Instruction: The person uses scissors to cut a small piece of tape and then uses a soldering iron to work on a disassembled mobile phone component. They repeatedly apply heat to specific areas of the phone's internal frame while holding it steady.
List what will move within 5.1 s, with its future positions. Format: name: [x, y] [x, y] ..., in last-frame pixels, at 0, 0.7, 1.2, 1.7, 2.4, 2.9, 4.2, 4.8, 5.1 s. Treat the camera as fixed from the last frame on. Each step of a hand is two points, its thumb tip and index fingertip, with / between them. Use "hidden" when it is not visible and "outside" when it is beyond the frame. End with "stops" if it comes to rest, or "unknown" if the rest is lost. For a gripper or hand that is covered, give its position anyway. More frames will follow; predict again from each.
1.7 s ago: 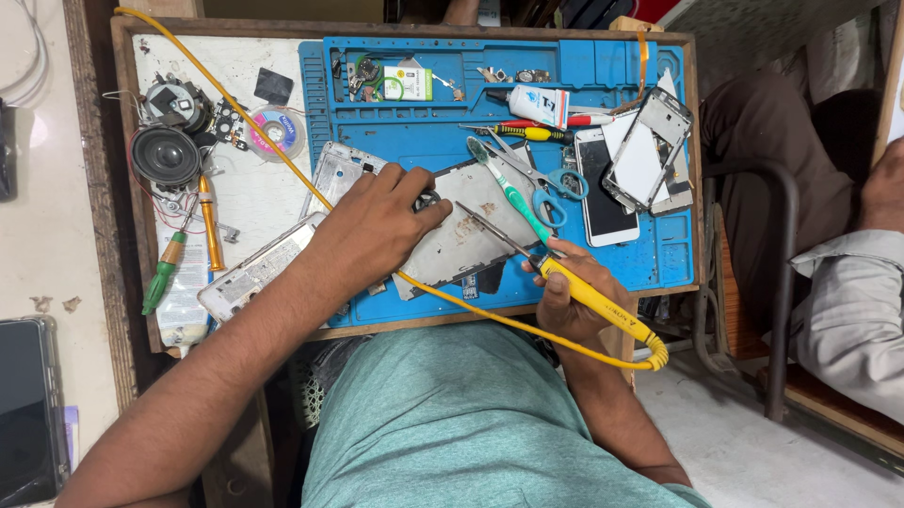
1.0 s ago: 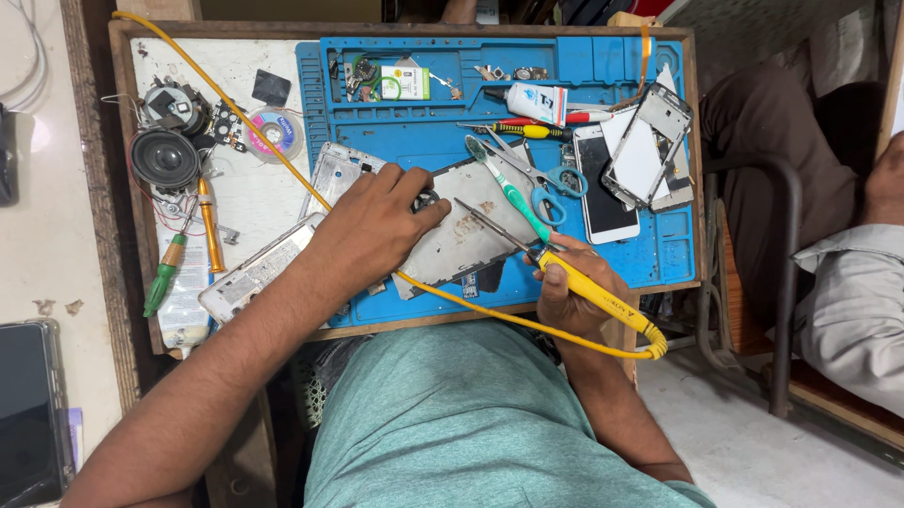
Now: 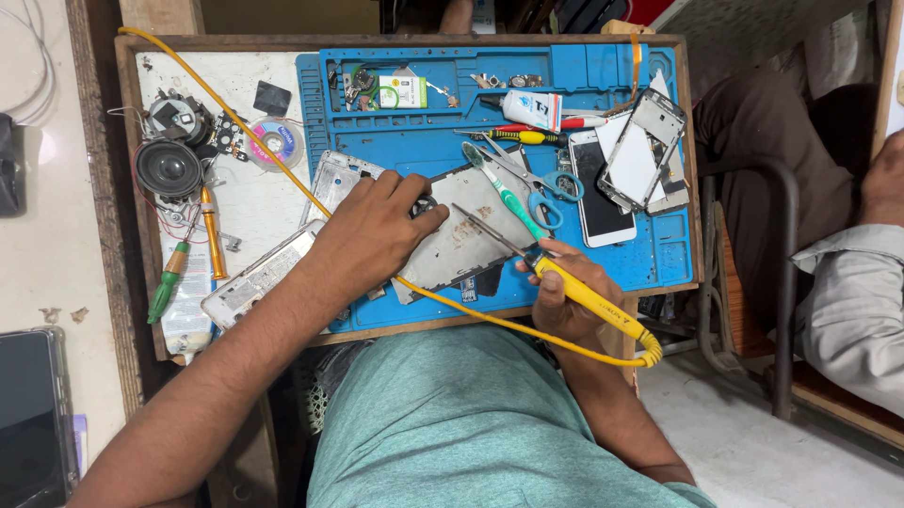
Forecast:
yellow soldering iron with cord: [582, 294] [577, 292] [570, 283] [563, 282] [562, 278] [568, 272] [548, 276] stops
left hand: [415, 229]/[440, 210] [415, 229]/[440, 210] [414, 233]/[436, 214] [419, 234]/[436, 219] [408, 230]/[430, 215] [404, 223]/[429, 208] [353, 175]/[329, 111] [79, 50]/[57, 12] [29, 43]/outside
right hand: [551, 276]/[557, 263] [548, 271]/[552, 263] [543, 268]/[547, 254] [535, 266]/[537, 253] [536, 265]/[542, 252] [549, 252]/[557, 230] [520, 249]/[542, 237] [529, 246]/[552, 233] [526, 246]/[549, 233]

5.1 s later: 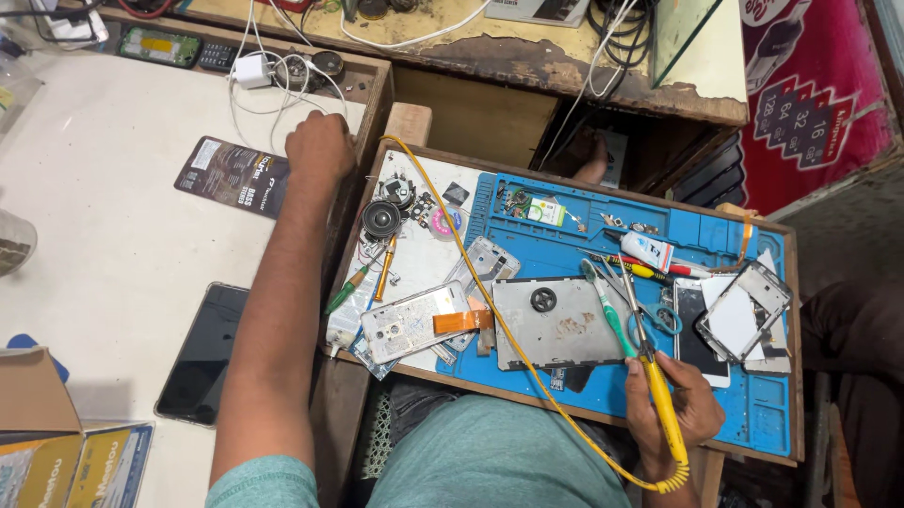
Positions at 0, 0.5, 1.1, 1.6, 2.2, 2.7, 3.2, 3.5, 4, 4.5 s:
yellow soldering iron with cord: [658, 391] [655, 387] [653, 391] [663, 403] [693, 408] [671, 411] [652, 407] [667, 398] stops
black printed plastic packet: [234, 176] [191, 183] [170, 197] stops
white charging cable: [290, 102] [267, 113] [264, 139] stops
left hand: [351, 141]/[340, 134] [293, 160]/[288, 142] [391, 130]/[376, 128] [414, 73]/[414, 63] [288, 160]/[289, 149] [259, 242]/[246, 211] [267, 261]/[241, 215] [281, 256]/[247, 198] [343, 211]/[326, 199] [204, 127]/[188, 116]
right hand: [638, 361]/[662, 355] [631, 354]/[658, 350] [629, 360]/[656, 354] [641, 373]/[668, 369] [658, 376]/[681, 369] [644, 375]/[667, 367] [633, 373]/[651, 364] [639, 371]/[656, 363] stops

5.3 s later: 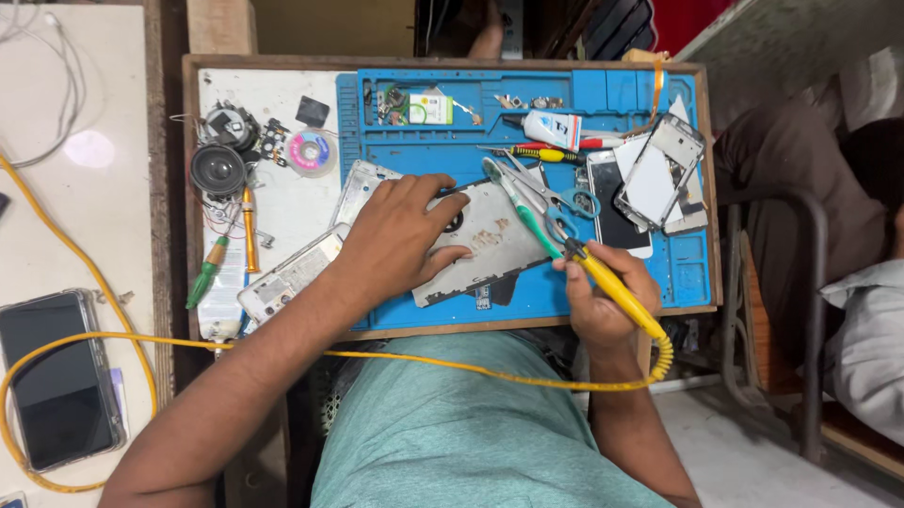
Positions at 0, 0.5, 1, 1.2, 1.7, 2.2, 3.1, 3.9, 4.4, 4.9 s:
yellow soldering iron with cord: [609, 281] [595, 295] [594, 295] [594, 295] [594, 295] [592, 295] [590, 300] [593, 303] [593, 303] [598, 311]
right hand: [574, 262]/[591, 245] [561, 278]/[580, 270] [559, 281]/[573, 270] [559, 280]/[573, 269] [563, 282]/[575, 271] [561, 280]/[570, 271] [557, 282]/[570, 271] [562, 283]/[576, 276] [561, 284]/[572, 275] [566, 297]/[583, 281]

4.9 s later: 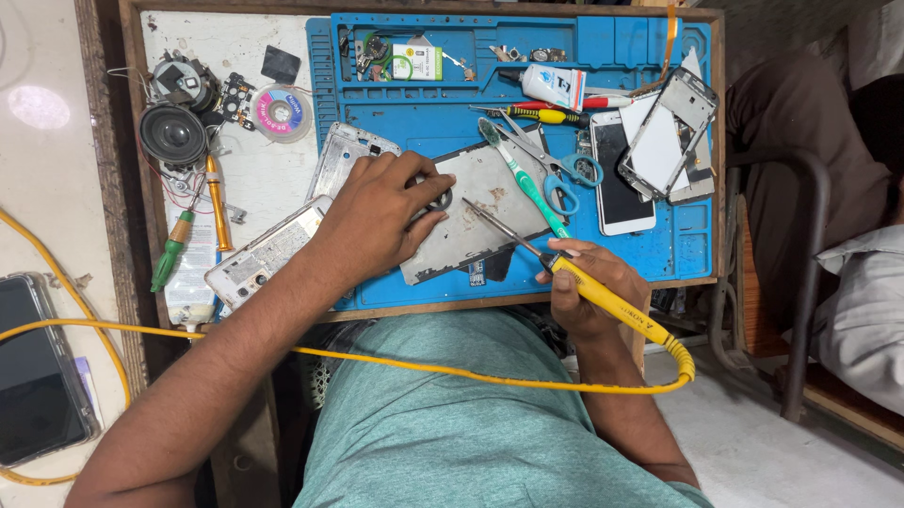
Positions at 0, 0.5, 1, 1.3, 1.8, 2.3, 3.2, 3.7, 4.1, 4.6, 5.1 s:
right hand: [559, 273]/[577, 255] [555, 269]/[572, 254] [553, 265]/[569, 256] [555, 264]/[569, 258] [553, 263]/[569, 256] [557, 262]/[573, 253] [568, 258]/[578, 256] [566, 260]/[575, 255] [568, 263]/[576, 258] [570, 259]/[579, 254] [571, 255]/[580, 250]

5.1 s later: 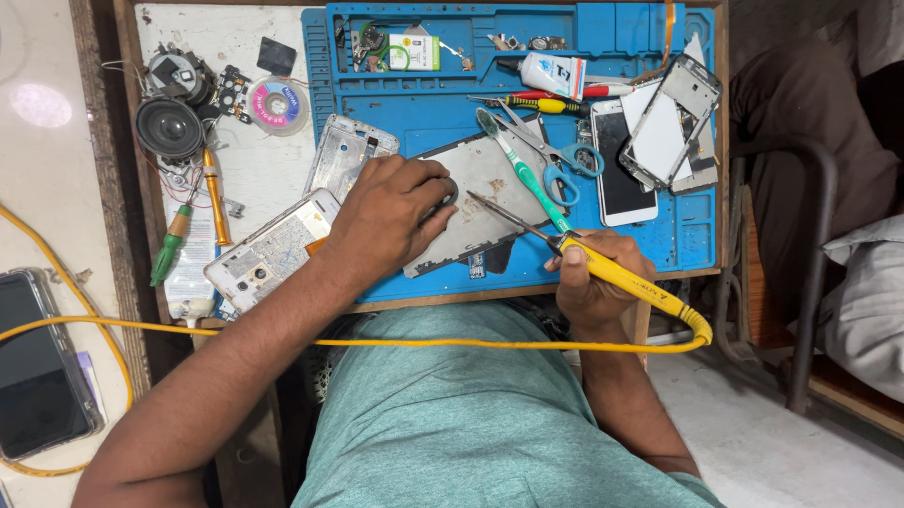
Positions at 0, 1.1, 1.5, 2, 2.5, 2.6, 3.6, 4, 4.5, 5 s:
yellow soldering iron with cord: [603, 265] [598, 268] [603, 256] [594, 252] [604, 245] [608, 242] [603, 240] [607, 239] [612, 254] [611, 261]
right hand: [572, 247]/[581, 242] [568, 252]/[577, 245] [575, 237]/[589, 222] [566, 231]/[575, 219] [577, 224]/[582, 225] [580, 221]/[586, 226] [573, 213]/[578, 219] [575, 211]/[581, 224] [582, 229]/[587, 234] [581, 242]/[586, 238]

